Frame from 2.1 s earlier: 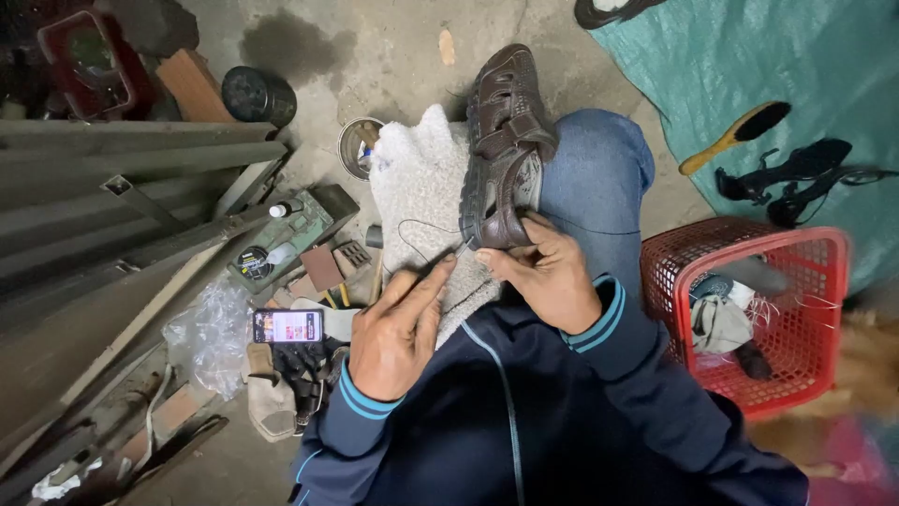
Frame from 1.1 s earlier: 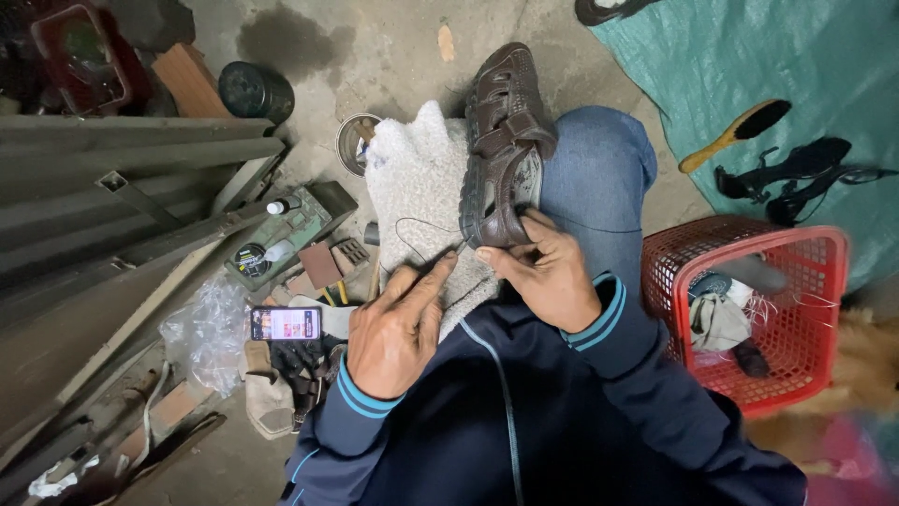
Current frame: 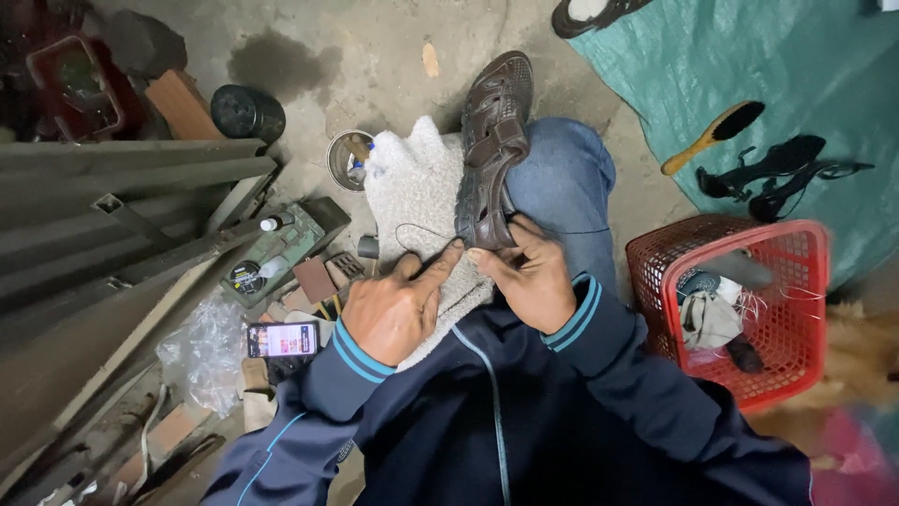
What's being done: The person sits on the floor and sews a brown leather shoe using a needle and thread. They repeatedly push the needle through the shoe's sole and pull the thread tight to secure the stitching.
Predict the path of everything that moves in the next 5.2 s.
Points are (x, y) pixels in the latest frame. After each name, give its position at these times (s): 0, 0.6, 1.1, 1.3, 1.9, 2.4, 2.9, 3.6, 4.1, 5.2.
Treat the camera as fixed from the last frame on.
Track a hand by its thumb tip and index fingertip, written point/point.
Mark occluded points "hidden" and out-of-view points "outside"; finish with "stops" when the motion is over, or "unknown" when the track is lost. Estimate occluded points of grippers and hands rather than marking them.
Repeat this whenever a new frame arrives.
brown leather shoe: (492, 149) (494, 149) (493, 146) (496, 147) (490, 156) (464, 193) (466, 192) (481, 194) stops
sewing awl needle: (457, 246) hidden hidden hidden (444, 249) (380, 267) (382, 266) (425, 253) (426, 252) (364, 288)
black thread: (406, 228) (406, 228) (406, 228) (406, 228) (406, 228) (453, 233) (462, 227) (481, 234) (484, 232) (403, 247)
left hand: (434, 282)/(468, 253) (438, 280)/(469, 247) (442, 281)/(473, 245) (449, 280)/(473, 244) (439, 264)/(451, 251) (378, 279)/(383, 277) (382, 272)/(385, 272) (423, 258)/(418, 259) (415, 261)/(418, 268) (400, 292)/(340, 317)
right hand: (475, 248)/(477, 239) (475, 249)/(479, 239) (479, 249)/(480, 239) (484, 246)/(483, 235) (478, 255)/(476, 250) (680, 182)/(680, 177) (548, 263)/(542, 253) (490, 233)/(471, 224) (491, 246)/(477, 230) (496, 236)/(480, 230)

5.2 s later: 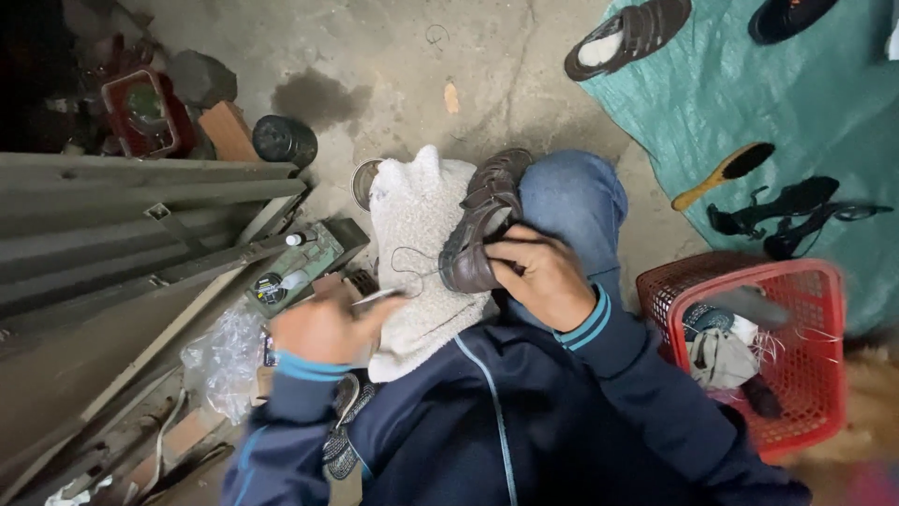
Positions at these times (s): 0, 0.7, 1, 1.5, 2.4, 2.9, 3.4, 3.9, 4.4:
brown leather shoe: (485, 221) (490, 226) (490, 226) (489, 226) (488, 223) (486, 221) (496, 185) (501, 205) (500, 208)
sewing awl needle: (371, 298) (450, 260) (392, 287) (377, 325) (429, 337) (420, 358) (404, 294) (413, 303) (431, 290)
black thread: (407, 261) (560, 242) (425, 266) (420, 265) (412, 260) (415, 267) (423, 280) (440, 276) (441, 263)
left hand: (404, 303)/(348, 323) (489, 296)/(427, 219) (444, 326)/(408, 270) (413, 332)/(379, 329) (448, 321)/(429, 349) (438, 327)/(417, 364) (400, 298)/(401, 275) (443, 287)/(442, 277) (454, 282)/(451, 254)
right hand: (494, 255)/(480, 249) (671, 224)/(652, 201) (600, 261)/(613, 242) (464, 286)/(496, 213) (467, 283)/(496, 217) (470, 284)/(502, 220) (485, 316)/(529, 260) (486, 283)/(534, 209) (487, 282)/(531, 211)

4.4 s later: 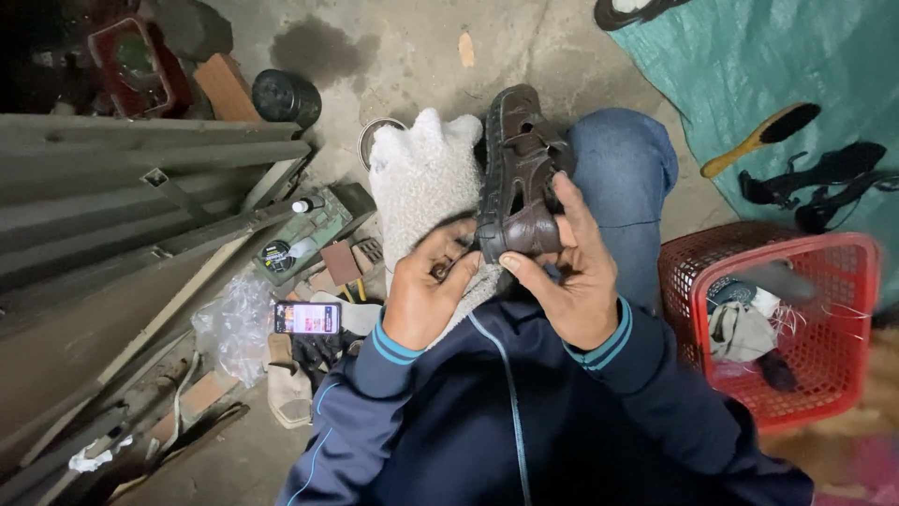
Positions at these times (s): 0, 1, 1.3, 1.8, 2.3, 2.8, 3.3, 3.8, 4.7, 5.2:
brown leather shoe: (523, 174) (512, 182) stops
sewing awl needle: (448, 264) (410, 289) (295, 337) (266, 323) (321, 292) (468, 277) (476, 281) (469, 286) (413, 279) (458, 268)
black thread: (461, 236) (455, 241) (429, 262) (430, 247) (447, 256) (465, 249) (470, 241) (487, 241) (431, 271) (431, 271)
left hand: (473, 256)/(471, 226) (446, 286)/(449, 298) (329, 331)/(335, 330) (267, 328)/(265, 346) (349, 280)/(327, 254) (491, 269)/(506, 270) (502, 267)/(519, 269) (495, 268)/(508, 272) (432, 276)/(425, 254) (443, 300)/(460, 278)
right hand: (512, 257)/(566, 180) (496, 253)/(530, 182) (551, 237)/(566, 186) (554, 252)/(585, 266) (764, 211)/(746, 235) (727, 151)/(719, 187) (731, 164)/(732, 195) (741, 181)/(734, 218) (485, 259)/(489, 244) (489, 253)/(490, 237)

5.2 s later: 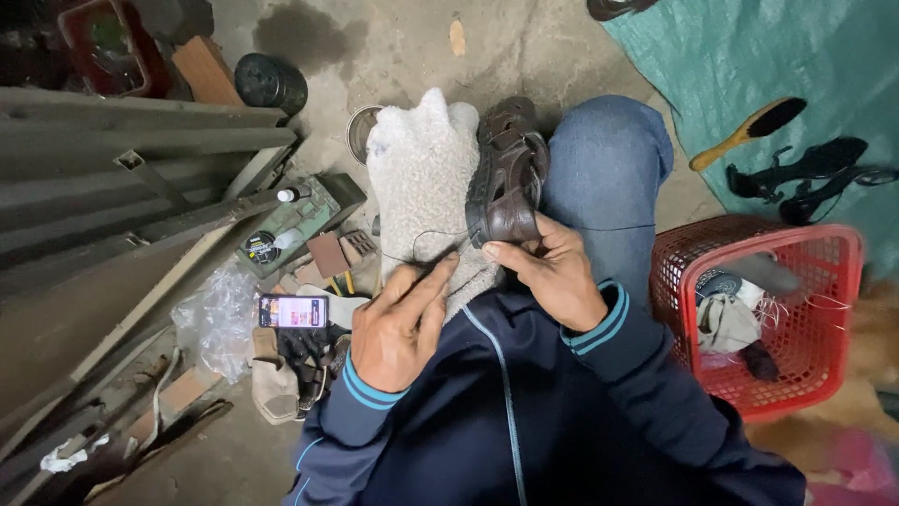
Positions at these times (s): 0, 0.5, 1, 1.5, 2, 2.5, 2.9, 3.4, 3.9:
brown leather shoe: (507, 174) (507, 175) (507, 176) (507, 172) (511, 171) (508, 176) (479, 188) (482, 190) (491, 191)
sewing awl needle: (452, 254) (455, 250) (461, 243) (474, 235) (461, 237) (448, 238) (403, 249) (407, 243) (417, 239)
black thread: (427, 236) (427, 236) (427, 236) (427, 236) (427, 236) (427, 236) (611, 209) (576, 188) (532, 252)
left hand: (437, 288)/(455, 265) (436, 285)/(459, 261) (435, 277)/(468, 246) (446, 267)/(478, 243) (453, 270)/(487, 237) (447, 251)/(448, 244) (394, 260)/(397, 255) (405, 248)/(404, 244) (413, 245)/(417, 239)
right hand: (484, 240)/(484, 225) (481, 239)/(486, 222) (482, 245)/(488, 231) (488, 246)/(488, 233) (491, 240)/(496, 231) (484, 247)/(482, 241) (757, 218)/(798, 180) (547, 208)/(547, 215) (594, 285)/(584, 293)

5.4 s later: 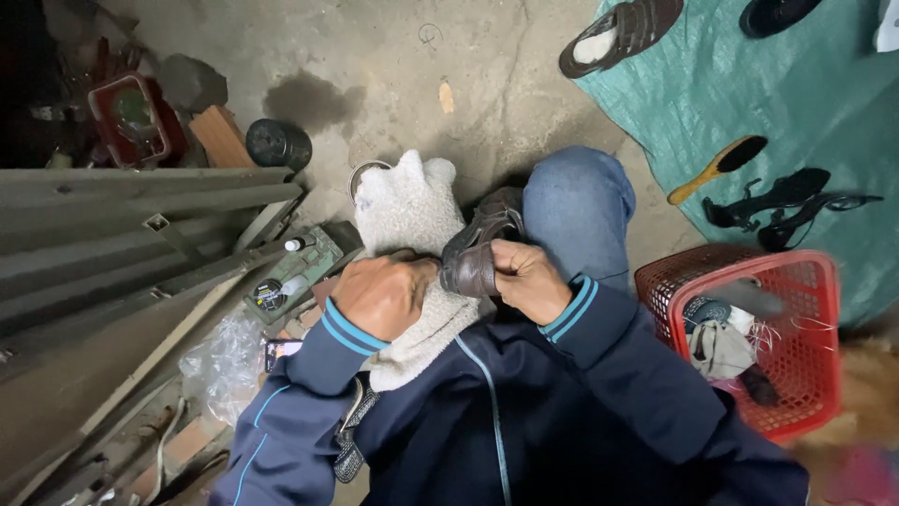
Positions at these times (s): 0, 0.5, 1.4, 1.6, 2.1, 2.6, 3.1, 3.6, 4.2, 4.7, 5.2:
sewing awl needle: (435, 264) (439, 262) hidden hidden (440, 267) (442, 267) (441, 270) (440, 273) (375, 310) (387, 294) (454, 269)
black thread: hidden hidden hidden hidden hidden hidden hidden hidden (426, 279) (441, 269) (470, 267)
left hand: (431, 277)/(425, 291) (424, 283)/(434, 278) (439, 286)/(443, 271) (442, 273)/(438, 271) (437, 274)/(428, 283) (446, 273)/(439, 277) (451, 275)/(445, 269) (454, 280)/(423, 277) (411, 323)/(353, 294) (427, 281)/(417, 280) (471, 264)/(476, 253)
right hand: (463, 262)/(459, 256) (474, 268)/(477, 248) (480, 267)/(476, 258) (482, 264)/(477, 257) (476, 272)/(476, 258) (470, 272)/(470, 266) (505, 262)/(491, 253) (506, 269)/(488, 259) (546, 262)/(537, 256) (636, 252)/(644, 242) (506, 303)/(547, 236)

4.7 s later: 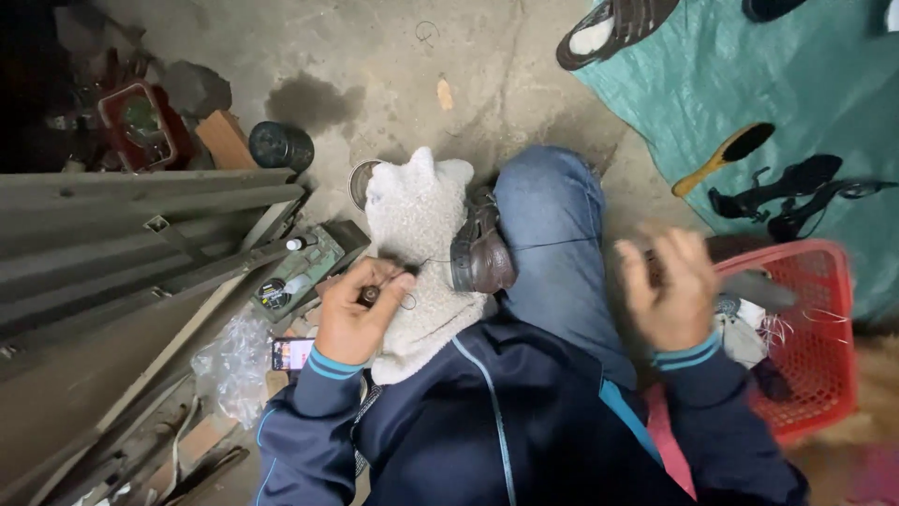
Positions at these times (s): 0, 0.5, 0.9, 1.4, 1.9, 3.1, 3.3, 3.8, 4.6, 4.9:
brown leather shoe: (482, 247) (485, 243) (482, 244) (483, 241) (477, 238) (483, 206) (479, 221) (476, 232) stops
sewing awl needle: (374, 292) (440, 267) (380, 303) (426, 334) (417, 344) (367, 325) (356, 310) (411, 299) (239, 365) (261, 371)
black thread: (427, 267) (457, 264) (428, 263) (411, 268) (408, 275) (412, 276) (409, 278) (430, 277) (412, 275) (416, 278)
left hand: (413, 279)/(404, 278) (456, 261)/(461, 250) (414, 291)/(411, 285) (450, 331)/(439, 326) (441, 314)/(425, 342) (406, 300)/(390, 318) (380, 277)/(363, 281) (427, 283)/(433, 268) (244, 356)/(253, 389) (276, 363)/(267, 362)
right hand: (623, 245)/(631, 234) (490, 299)/(530, 231) (462, 280)/(487, 214) (461, 282)/(476, 225) (456, 278)/(470, 222) (461, 284)/(470, 235) (455, 288)/(462, 238) (461, 280)/(472, 229) (520, 266)/(514, 247) (559, 264)/(590, 267)

